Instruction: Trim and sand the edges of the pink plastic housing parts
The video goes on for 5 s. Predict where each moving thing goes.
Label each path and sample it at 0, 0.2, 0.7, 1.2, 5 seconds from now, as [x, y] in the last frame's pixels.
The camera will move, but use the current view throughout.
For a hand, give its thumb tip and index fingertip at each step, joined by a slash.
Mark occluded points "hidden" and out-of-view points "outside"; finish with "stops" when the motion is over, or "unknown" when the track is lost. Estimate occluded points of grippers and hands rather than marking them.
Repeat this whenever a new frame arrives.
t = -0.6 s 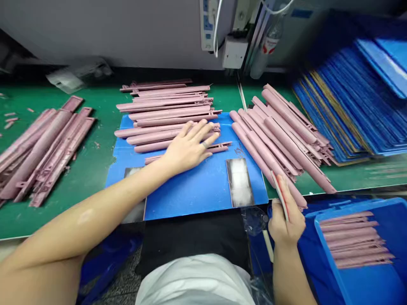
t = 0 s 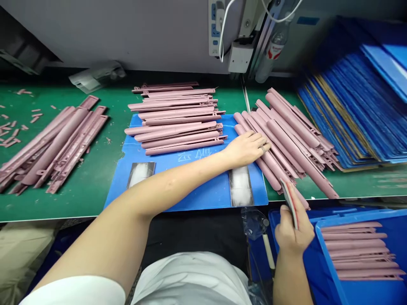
red sanding pad: [289, 202] [288, 202] [227, 189] [174, 198] [237, 169]
narrow pink housing half with hinge: [273, 165] [273, 171] [172, 197] [141, 225] [150, 180]
wide pink housing half: [275, 161] [274, 168] [172, 204] [138, 234] [149, 185]
left hand: [263, 149]/[270, 144] [254, 152]/[252, 152] [148, 216]/[150, 198] [138, 246]/[137, 227] [118, 198]/[124, 185]
right hand: [281, 202]/[289, 186] [283, 204]/[290, 188] [233, 196]/[223, 173] [188, 215]/[162, 195] [236, 175]/[234, 158]

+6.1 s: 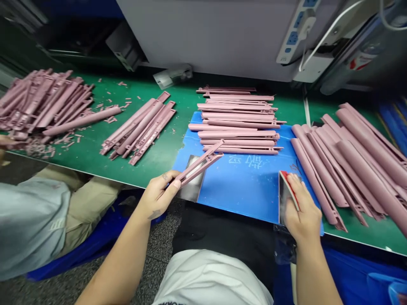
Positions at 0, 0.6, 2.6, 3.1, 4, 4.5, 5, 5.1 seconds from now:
red sanding pad: [289, 189] [289, 189] [283, 187] [270, 181] stops
narrow pink housing half with hinge: [196, 164] [191, 167] [174, 186] [189, 192] [217, 204] [192, 201] [198, 184] [196, 178]
wide pink housing half: [198, 170] [192, 173] [182, 191] [203, 199] [245, 214] [262, 228] [254, 211] [254, 206]
left hand: [179, 180]/[184, 182] [172, 184]/[175, 181] [186, 176]/[185, 187] unknown
right hand: [290, 195]/[288, 175] [290, 195]/[288, 175] [281, 193]/[280, 174] [313, 211]/[307, 204] [238, 194]/[230, 188] [257, 195]/[240, 196] [256, 193]/[242, 189] [257, 188]/[243, 184]

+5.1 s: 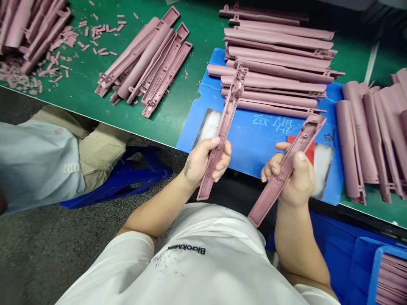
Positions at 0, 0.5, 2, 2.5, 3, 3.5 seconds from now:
narrow pink housing half with hinge: [223, 131] [231, 134] [228, 160] [212, 156] [205, 156] [206, 158]
wide pink housing half: [287, 169] [281, 157] [326, 169] [300, 170] [290, 174] [298, 179]
left hand: [224, 137]/[228, 152] [233, 139]/[237, 153] [239, 173]/[233, 173] [224, 168]/[222, 159] [217, 162]/[217, 159] [216, 167]/[217, 160]
right hand: [298, 151]/[277, 146] [297, 136]/[276, 134] outside/[360, 136] [370, 196]/[344, 143] [339, 204]/[318, 148] [333, 207]/[320, 152]

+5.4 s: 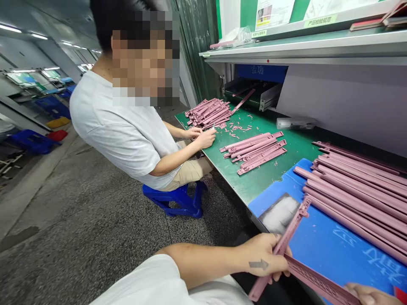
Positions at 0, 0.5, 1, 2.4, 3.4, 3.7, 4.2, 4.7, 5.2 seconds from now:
narrow pink housing half with hinge: [282, 246] [291, 257] [295, 265] hidden [370, 296] [389, 301] [332, 299] [312, 273] [315, 248]
wide pink housing half: hidden hidden outside hidden outside outside outside [316, 277] [325, 250]
left hand: [285, 272]/[289, 260] [289, 284]/[295, 282] [292, 294]/[299, 286] unknown

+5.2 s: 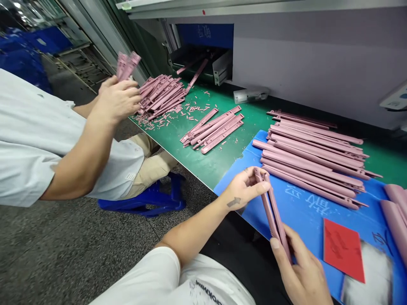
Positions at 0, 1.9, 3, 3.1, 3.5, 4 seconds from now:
narrow pink housing half with hinge: [270, 213] [261, 203] [276, 210] stops
right hand: [273, 242]/[275, 225] [288, 230]/[295, 217] [290, 231]/[293, 212] [289, 231]/[294, 212] [293, 235]/[292, 217] [292, 230]/[294, 213]

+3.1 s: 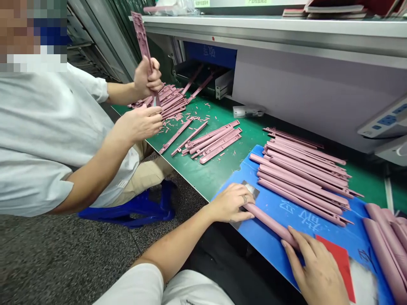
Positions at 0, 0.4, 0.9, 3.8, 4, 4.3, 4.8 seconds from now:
narrow pink housing half with hinge: [272, 224] [272, 224] [272, 224] [263, 209] stops
wide pink housing half: [270, 227] [270, 227] [270, 227] [187, 150] [185, 164] [191, 195] [218, 215]
small metal trimming tool: hidden hidden hidden hidden [280, 190] [240, 240] [268, 271]
left hand: [255, 219]/[254, 207] [255, 218]/[254, 206] [252, 217]/[252, 208] [207, 162]/[207, 176] [203, 167]/[209, 180] [209, 206]/[216, 221] [213, 202]/[217, 199]

